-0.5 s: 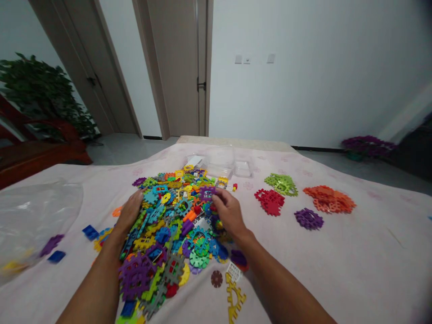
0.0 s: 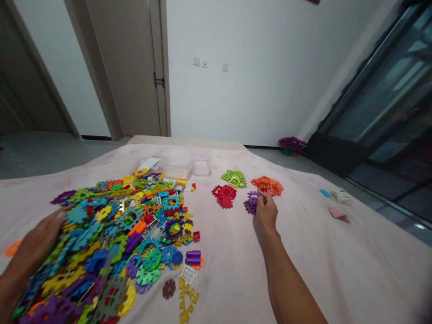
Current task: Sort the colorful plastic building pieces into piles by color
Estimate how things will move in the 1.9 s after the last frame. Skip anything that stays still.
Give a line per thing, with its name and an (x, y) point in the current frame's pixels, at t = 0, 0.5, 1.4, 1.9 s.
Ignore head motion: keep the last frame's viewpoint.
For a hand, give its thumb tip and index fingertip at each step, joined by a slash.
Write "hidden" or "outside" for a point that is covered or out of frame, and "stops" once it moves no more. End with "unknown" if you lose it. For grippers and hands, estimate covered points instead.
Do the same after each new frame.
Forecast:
heap of mixed colorful building pieces: (111, 238) (111, 238) (124, 235) (124, 235)
large purple interlocking pieces: (59, 306) (59, 306) (59, 306) outside
right hand: (260, 197)/(259, 193) (260, 199)/(259, 194) (92, 280)/(93, 279) (75, 311)/(67, 309)

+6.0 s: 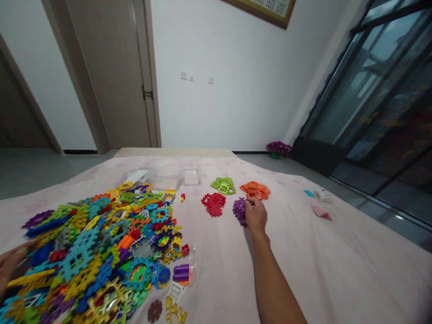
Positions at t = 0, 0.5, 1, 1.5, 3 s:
heap of mixed colorful building pieces: (101, 248) (101, 248) (93, 267) (95, 269) (101, 269)
right hand: (248, 202)/(247, 200) (249, 201)/(247, 198) (161, 228)/(155, 229) (96, 253)/(85, 244) (134, 248)/(112, 249)

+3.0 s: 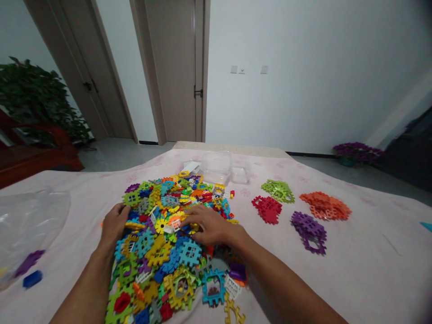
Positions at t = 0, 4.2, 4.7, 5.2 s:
right hand: (196, 234)/(180, 228) (182, 203)/(180, 195) (202, 189)/(196, 186) (201, 202)/(193, 200)

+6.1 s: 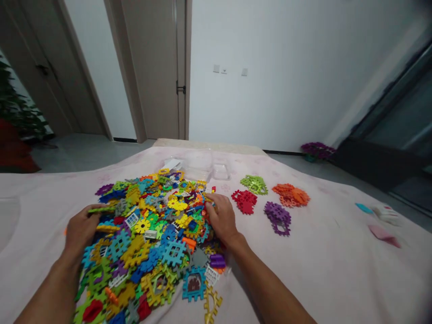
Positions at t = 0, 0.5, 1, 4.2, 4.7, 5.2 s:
heap of mixed colorful building pieces: (145, 241) (151, 238) (150, 248) (156, 242) (155, 247) (159, 243)
dark purple toothed piece: (105, 190) (105, 190) (105, 190) (105, 190) (105, 190) (121, 188)
right hand: (207, 205)/(203, 200) (192, 227)/(191, 212) (220, 212)/(217, 205) (220, 209)/(214, 212) stops

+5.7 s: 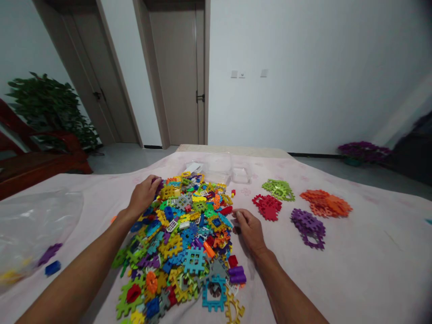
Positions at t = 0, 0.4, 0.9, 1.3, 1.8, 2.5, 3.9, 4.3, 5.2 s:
heap of mixed colorful building pieces: (179, 241) (179, 241) (181, 231) (179, 237) (174, 234) (173, 236) (170, 227) (171, 235) (172, 235)
dark purple toothed piece: (159, 187) (222, 213) (303, 215) hidden hidden hidden hidden hidden hidden
left hand: (162, 181)/(162, 183) (228, 214)/(226, 214) (197, 229)/(205, 216) (167, 208)/(173, 200) (145, 201)/(151, 196) (170, 271)/(184, 249) (192, 286)/(211, 262) (170, 220)/(181, 215) (155, 208)/(153, 207)
right hand: (236, 211)/(231, 213) (224, 215)/(221, 208) (309, 210)/(310, 208) (282, 205)/(280, 200) (180, 300)/(166, 266) (208, 196)/(206, 189) (225, 215)/(221, 210) (217, 217)/(209, 214) (223, 214)/(218, 216)

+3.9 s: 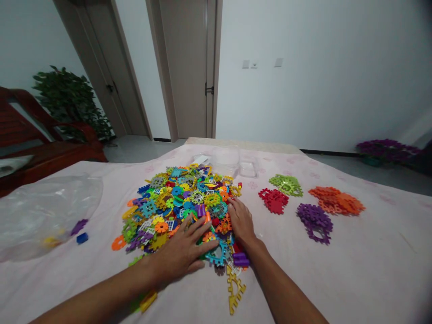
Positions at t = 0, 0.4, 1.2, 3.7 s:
left hand: (199, 264)/(217, 246) (180, 206)/(190, 203) (167, 195)/(164, 194) unknown
right hand: (231, 206)/(228, 200) (224, 206)/(216, 203) (229, 204)/(224, 206) (254, 194)/(249, 193)

